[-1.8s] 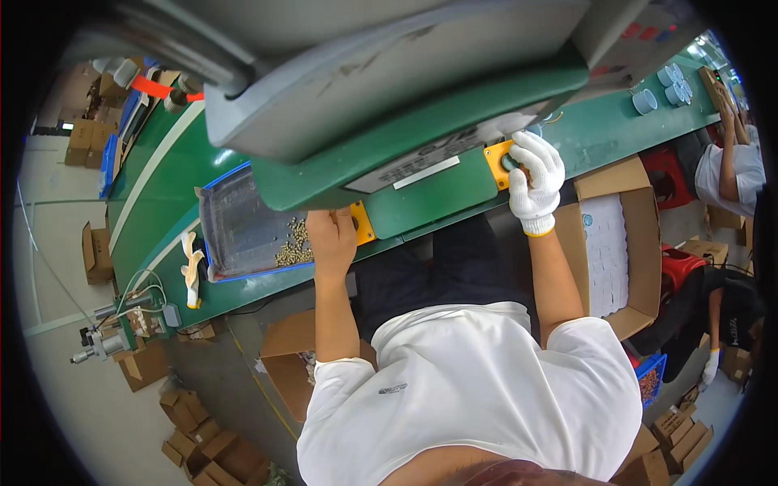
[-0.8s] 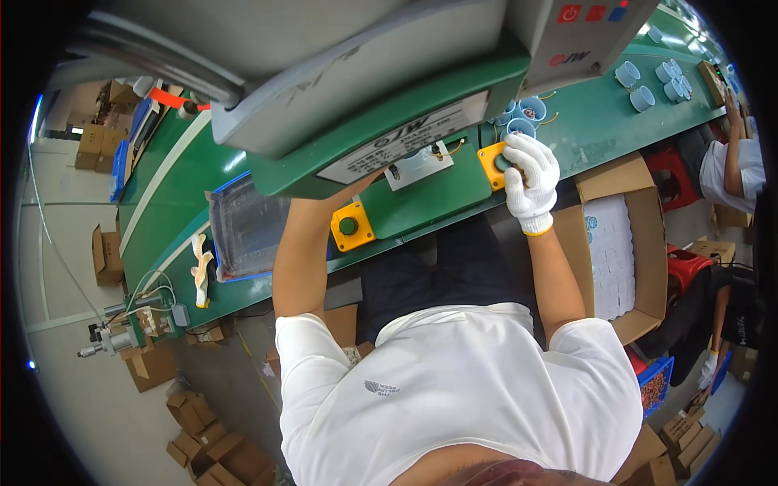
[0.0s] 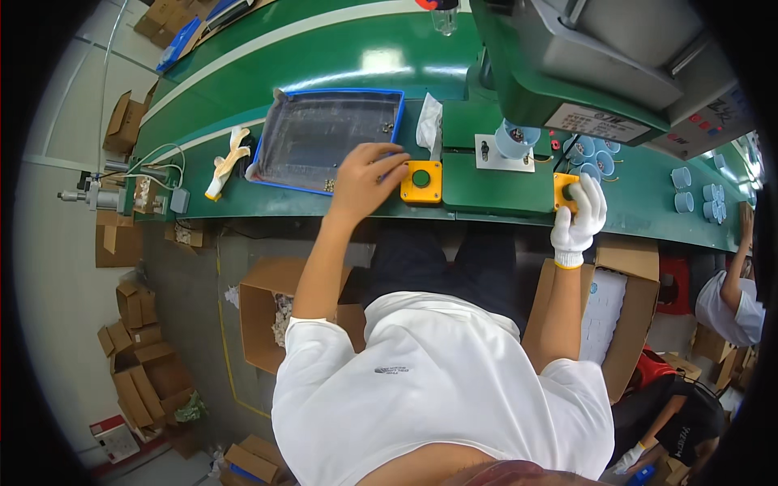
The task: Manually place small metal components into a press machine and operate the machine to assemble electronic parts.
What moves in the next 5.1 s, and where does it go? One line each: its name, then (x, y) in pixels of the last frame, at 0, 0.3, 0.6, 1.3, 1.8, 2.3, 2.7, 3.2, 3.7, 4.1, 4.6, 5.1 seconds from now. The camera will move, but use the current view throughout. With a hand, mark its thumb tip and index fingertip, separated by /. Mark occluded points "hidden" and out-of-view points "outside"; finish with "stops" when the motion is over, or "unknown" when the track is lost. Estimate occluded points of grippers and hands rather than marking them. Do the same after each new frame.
light blue plastic cup housing with wire: (515, 139) (515, 139) (515, 139) (515, 139) (515, 139) (527, 143) (634, 159) hidden hidden hidden hidden hidden
light blue plastic cup housing with wire: hidden hidden hidden hidden hidden (624, 149) (624, 149) (624, 149) (625, 165) (531, 149) (525, 153) (523, 158)
left hand: (404, 172)/(403, 166) (423, 191)/(420, 185) (364, 157)/(358, 142) (353, 179)/(350, 171) (380, 175)/(376, 168) (369, 168)/(375, 161) (363, 169)/(367, 163) (358, 173)/(362, 166) (363, 179)/(363, 173) (361, 172)/(358, 168) (410, 187)/(410, 183) (419, 190)/(419, 188)
right hand: (564, 203)/(573, 186) (572, 192)/(571, 189) (587, 201)/(587, 180) (596, 202)/(592, 185) (595, 200)/(592, 187) (509, 157)/(544, 133) (613, 136)/(638, 133) (617, 118)/(611, 104) (612, 172)/(623, 161) (526, 161)/(534, 144) (513, 155)/(542, 175) (507, 151)/(529, 127)

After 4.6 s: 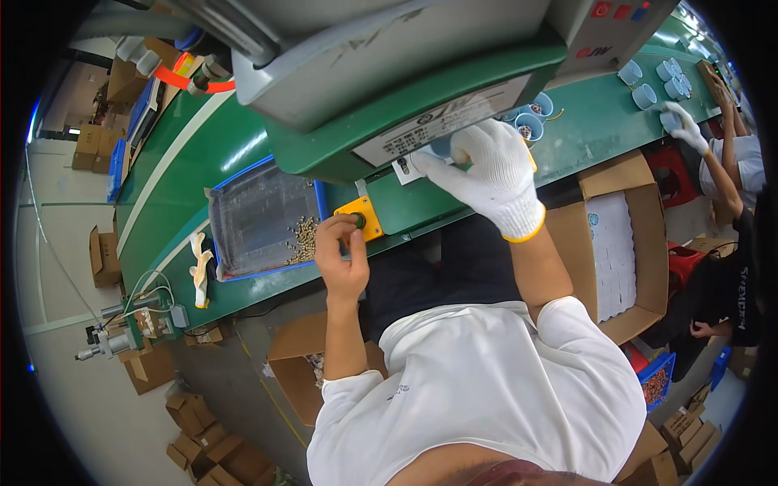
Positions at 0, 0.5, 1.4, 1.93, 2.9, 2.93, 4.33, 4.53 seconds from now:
left hand: (355, 230)/(353, 226) (365, 227)/(364, 226) (350, 231)/(346, 223) (364, 197)/(360, 192) (376, 145)/(366, 130) (381, 142)/(371, 125) (305, 207)/(301, 197) (311, 204)/(306, 192)
right hand: (428, 158)/(468, 162) (419, 157)/(427, 122) (502, 163)/(508, 160) (501, 164)/(507, 147) (513, 159)/(514, 144) (513, 159)/(514, 144) (506, 166)/(512, 149) (506, 165)/(511, 152)

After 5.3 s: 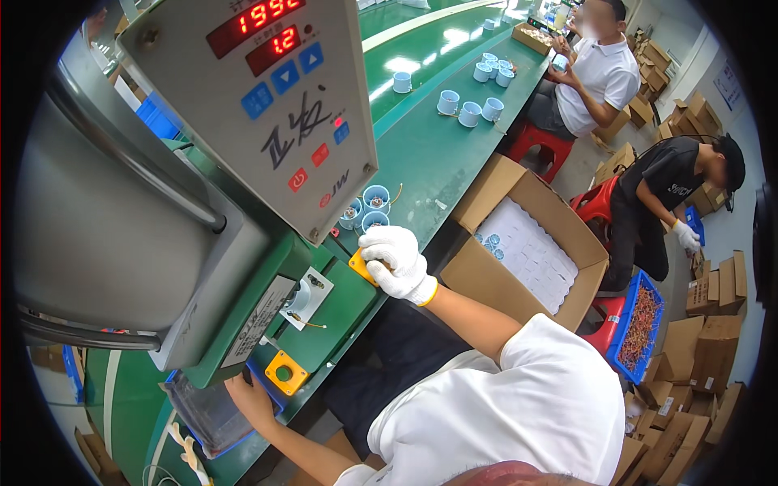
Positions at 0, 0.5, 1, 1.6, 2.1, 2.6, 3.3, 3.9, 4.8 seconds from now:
light blue plastic cup housing with wire: (449, 102) (449, 102) (449, 102) (449, 102) (449, 102) (449, 103) (298, 293) (296, 298) (304, 297)
light blue plastic cup housing with wire: (470, 114) (470, 114) (470, 114) (471, 114) (464, 134) (416, 199) stops
light blue plastic cup housing with wire: (492, 109) (492, 109) (492, 109) (481, 110) (473, 110) (386, 176) stops
left hand: (250, 371)/(240, 359) (251, 371)/(245, 360) (251, 371)/(245, 365) (251, 369)/(246, 363) (250, 370)/(243, 359) (250, 369)/(244, 360) (248, 366)/(245, 361) (247, 370)/(244, 365) (268, 363)/(267, 357)
right hand: (372, 264)/(370, 258) (299, 314)/(292, 263) (334, 140)/(344, 133) (463, 100)/(477, 91) (468, 123)/(469, 112) (450, 101)/(453, 91) (296, 309)/(289, 267) (288, 308)/(281, 273) (380, 246)/(375, 233)

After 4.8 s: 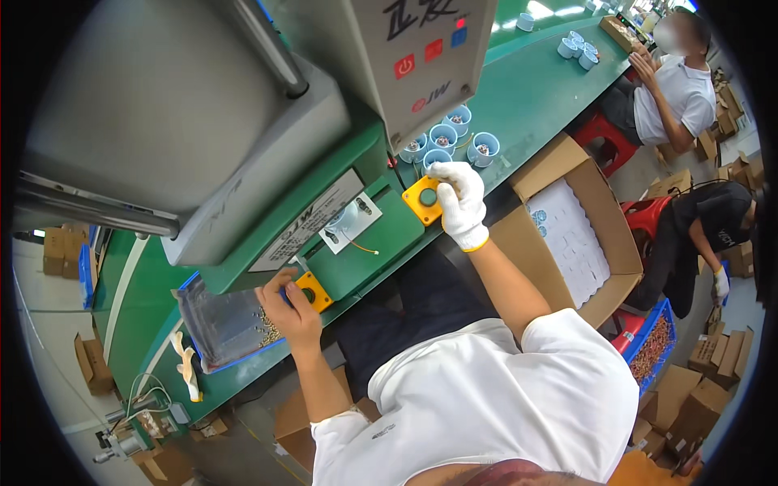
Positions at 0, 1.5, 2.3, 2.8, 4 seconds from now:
left hand: (292, 283)/(292, 277) (322, 217)/(307, 199) (316, 292)/(307, 292) (254, 270)/(251, 264) (278, 269)/(276, 265)
right hand: (439, 186)/(436, 172) (436, 193)/(430, 182) (430, 207)/(429, 200) (436, 205)/(434, 187) (332, 217)/(333, 179)

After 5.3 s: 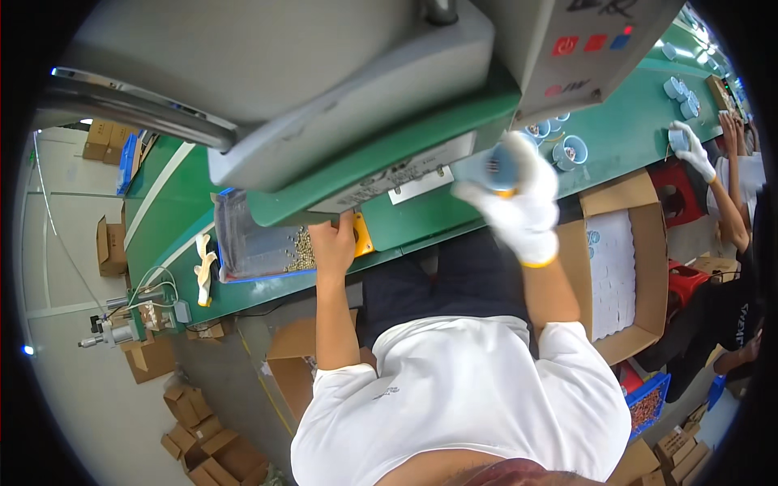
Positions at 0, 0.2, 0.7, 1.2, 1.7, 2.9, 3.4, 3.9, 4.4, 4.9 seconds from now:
light blue plastic cup housing with wire: (491, 168) (423, 179) (415, 179) stops
left hand: (349, 202)/(349, 200) (348, 204)/(348, 203) (347, 218)/(346, 214) (352, 241)/(351, 238) (360, 208)/(358, 204) (365, 147)/(356, 142) (350, 180)/(346, 166) (352, 236)/(343, 236) (314, 217)/(314, 210) (321, 223)/(322, 216)
right hand: (471, 180)/(494, 129) (400, 185)/(414, 138) (429, 195)/(438, 167) (498, 188)/(498, 181) (497, 180)/(497, 166) (508, 187)/(508, 171) (506, 188)/(505, 175) (500, 188)/(500, 181) (505, 194)/(509, 175) (505, 196)/(509, 180)

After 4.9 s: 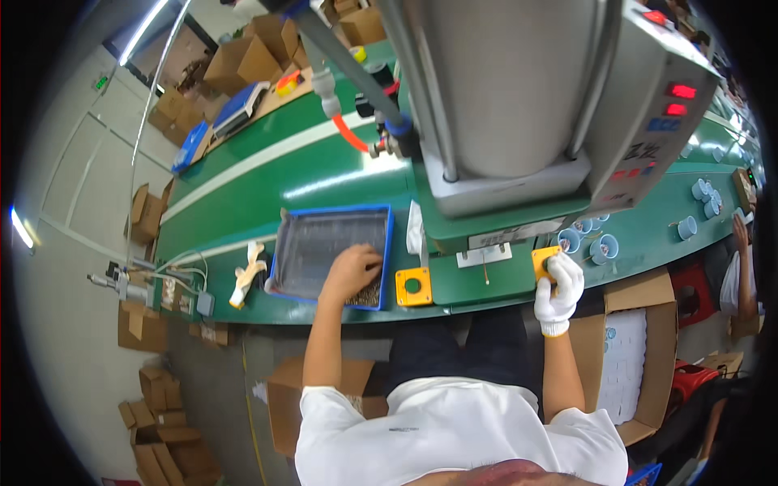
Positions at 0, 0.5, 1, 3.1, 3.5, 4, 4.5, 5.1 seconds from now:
left hand: (377, 267)/(380, 261) (385, 255)/(382, 250) (426, 259)/(424, 253) (422, 291)/(422, 285) (418, 284)/(416, 281) (441, 263)/(435, 262) (441, 268)/(437, 262) (465, 230)/(464, 207)
right hand: (546, 277)/(552, 262) (477, 252)/(497, 224) (579, 146)/(584, 146) (555, 267)/(555, 254) (552, 261)/(553, 247) (554, 263)/(559, 247) (553, 264)/(556, 251) (550, 266)/(552, 253)

